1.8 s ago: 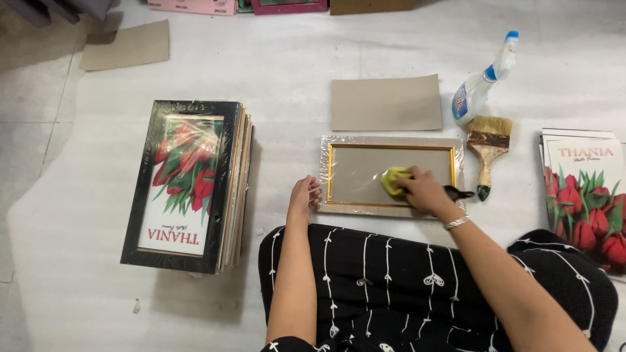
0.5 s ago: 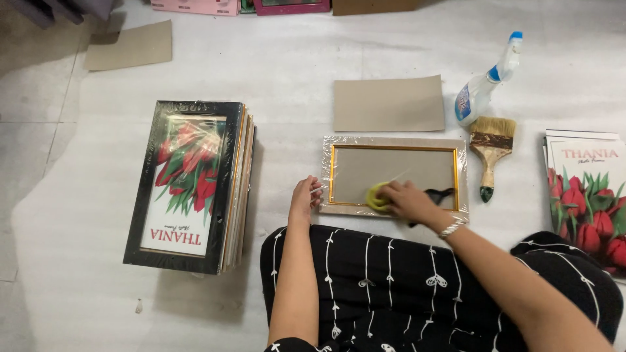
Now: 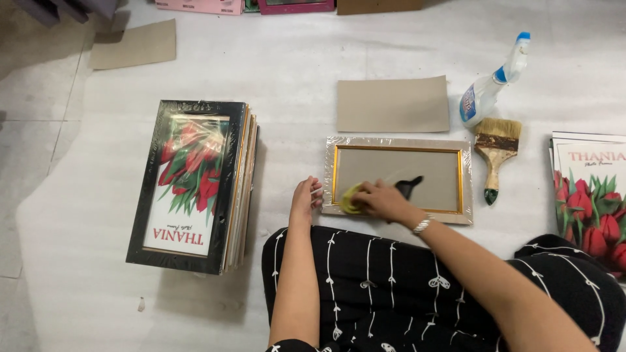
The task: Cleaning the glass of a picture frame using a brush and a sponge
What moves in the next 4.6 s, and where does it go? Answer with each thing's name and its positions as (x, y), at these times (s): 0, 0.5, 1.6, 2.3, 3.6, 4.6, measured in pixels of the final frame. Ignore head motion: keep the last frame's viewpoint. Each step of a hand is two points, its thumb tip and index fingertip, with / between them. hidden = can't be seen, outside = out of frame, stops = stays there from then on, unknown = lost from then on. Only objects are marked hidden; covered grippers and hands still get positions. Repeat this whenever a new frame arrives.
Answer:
yellow and black cleaning sponge cloth: (353, 200) (433, 198) (453, 157) (337, 155) (379, 150) (459, 161)
right hand: (361, 208)/(355, 197) (449, 204)/(435, 191) (455, 171)/(462, 152) (335, 166)/(324, 154) (368, 165)/(378, 146) (456, 176)/(469, 157)

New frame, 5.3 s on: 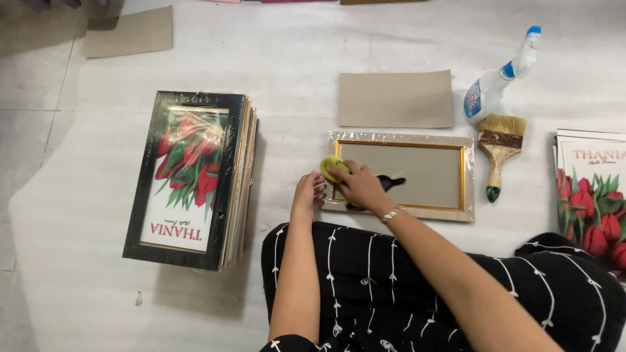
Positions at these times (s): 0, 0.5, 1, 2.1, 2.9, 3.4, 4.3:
yellow and black cleaning sponge cloth: (335, 169) (442, 169) (333, 178) (337, 188) (414, 195) (337, 176) (350, 149)
right hand: (340, 185)/(330, 171) (438, 188)/(438, 167) (338, 193)/(329, 178) (346, 196)/(335, 185) (428, 203)/(416, 191) (348, 186)/(338, 174) (345, 161)/(355, 145)

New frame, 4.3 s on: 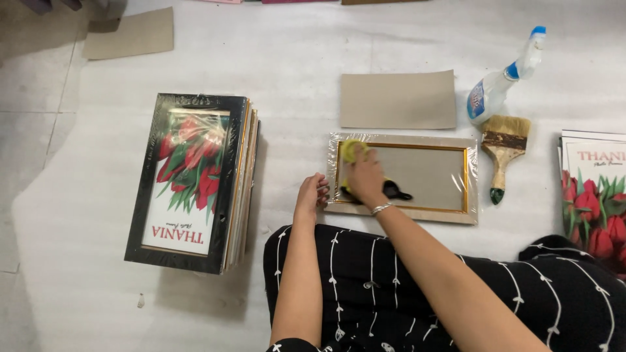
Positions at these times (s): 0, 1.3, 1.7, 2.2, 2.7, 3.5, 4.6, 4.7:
yellow and black cleaning sponge cloth: (353, 152) (341, 144) (385, 147) (445, 150) (336, 151) (453, 157) (455, 192) (437, 193)
right hand: (348, 164)/(359, 148) (339, 156)/(340, 137) (389, 164)/(384, 143) (428, 166)/(447, 147) (338, 172)/(332, 153) (442, 176)/(454, 155) (467, 199)/(458, 190) (449, 200)/(439, 189)

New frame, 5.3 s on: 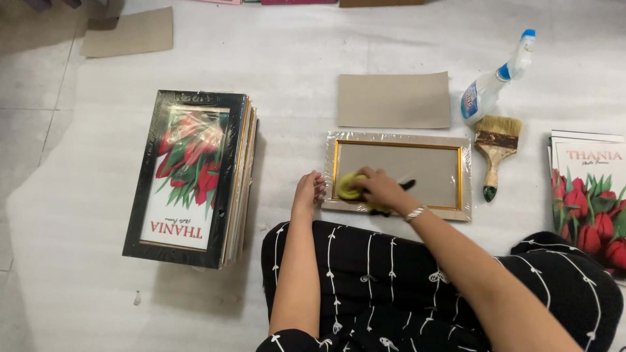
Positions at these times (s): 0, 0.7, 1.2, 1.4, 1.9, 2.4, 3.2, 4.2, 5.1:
yellow and black cleaning sponge cloth: (350, 186) (395, 197) (338, 191) (404, 179) (370, 168) (374, 158) (350, 144) (360, 138) (397, 142)
right hand: (366, 195)/(354, 188) (410, 205)/(396, 199) (345, 199)/(337, 191) (409, 192)/(400, 178) (379, 181)/(366, 166) (383, 172)/(371, 157) (354, 161)/(347, 140) (365, 146)/(357, 133) (398, 160)/(393, 138)

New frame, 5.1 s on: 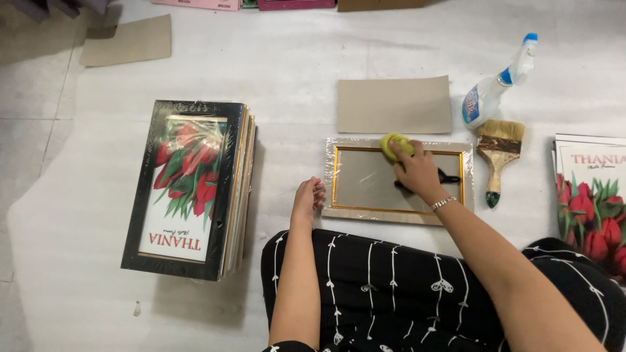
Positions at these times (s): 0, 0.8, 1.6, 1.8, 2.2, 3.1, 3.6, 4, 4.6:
yellow and black cleaning sponge cloth: (395, 148) (430, 143) (443, 143) (438, 163) (442, 183) (443, 196) (436, 156) (396, 200) (375, 186)
right hand: (397, 165)/(391, 143) (434, 159)/(425, 136) (447, 159)/(443, 135) (437, 184)/(434, 156) (448, 198)/(438, 173) (444, 210)/(441, 186) (430, 175)/(436, 148) (406, 210)/(392, 195) (383, 200)/(369, 184)

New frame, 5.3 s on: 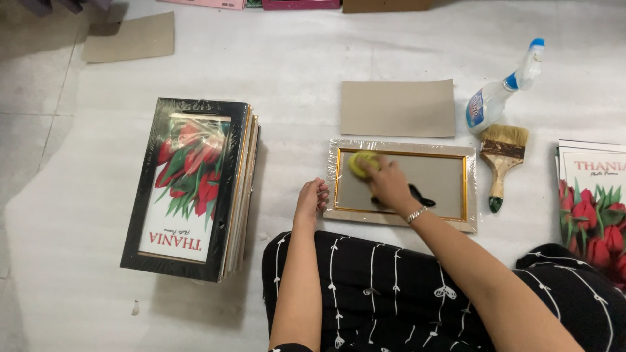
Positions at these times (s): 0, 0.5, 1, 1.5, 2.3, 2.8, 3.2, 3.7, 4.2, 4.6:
yellow and black cleaning sponge cloth: (364, 163) (352, 162) (339, 206) (341, 141) (471, 157) (337, 164) (412, 170) (380, 175) (383, 185) (424, 183)
left hand: (318, 178)/(323, 182) (318, 178)/(323, 181) (317, 177)/(322, 181) (316, 176)/(320, 180) (314, 176)/(319, 180) (315, 176)/(320, 180) (313, 177)/(318, 181) (314, 177)/(318, 181) (312, 177)/(316, 180) (333, 189)/(331, 189)
right hand: (372, 178)/(361, 161) (358, 172)/(350, 162) (352, 215)/(335, 208) (347, 149)/(340, 136) (456, 170)/(473, 154) (336, 186)/(328, 163) (411, 193)/(409, 169) (377, 198)/(376, 172) (393, 201)/(385, 185) (417, 196)/(420, 185)

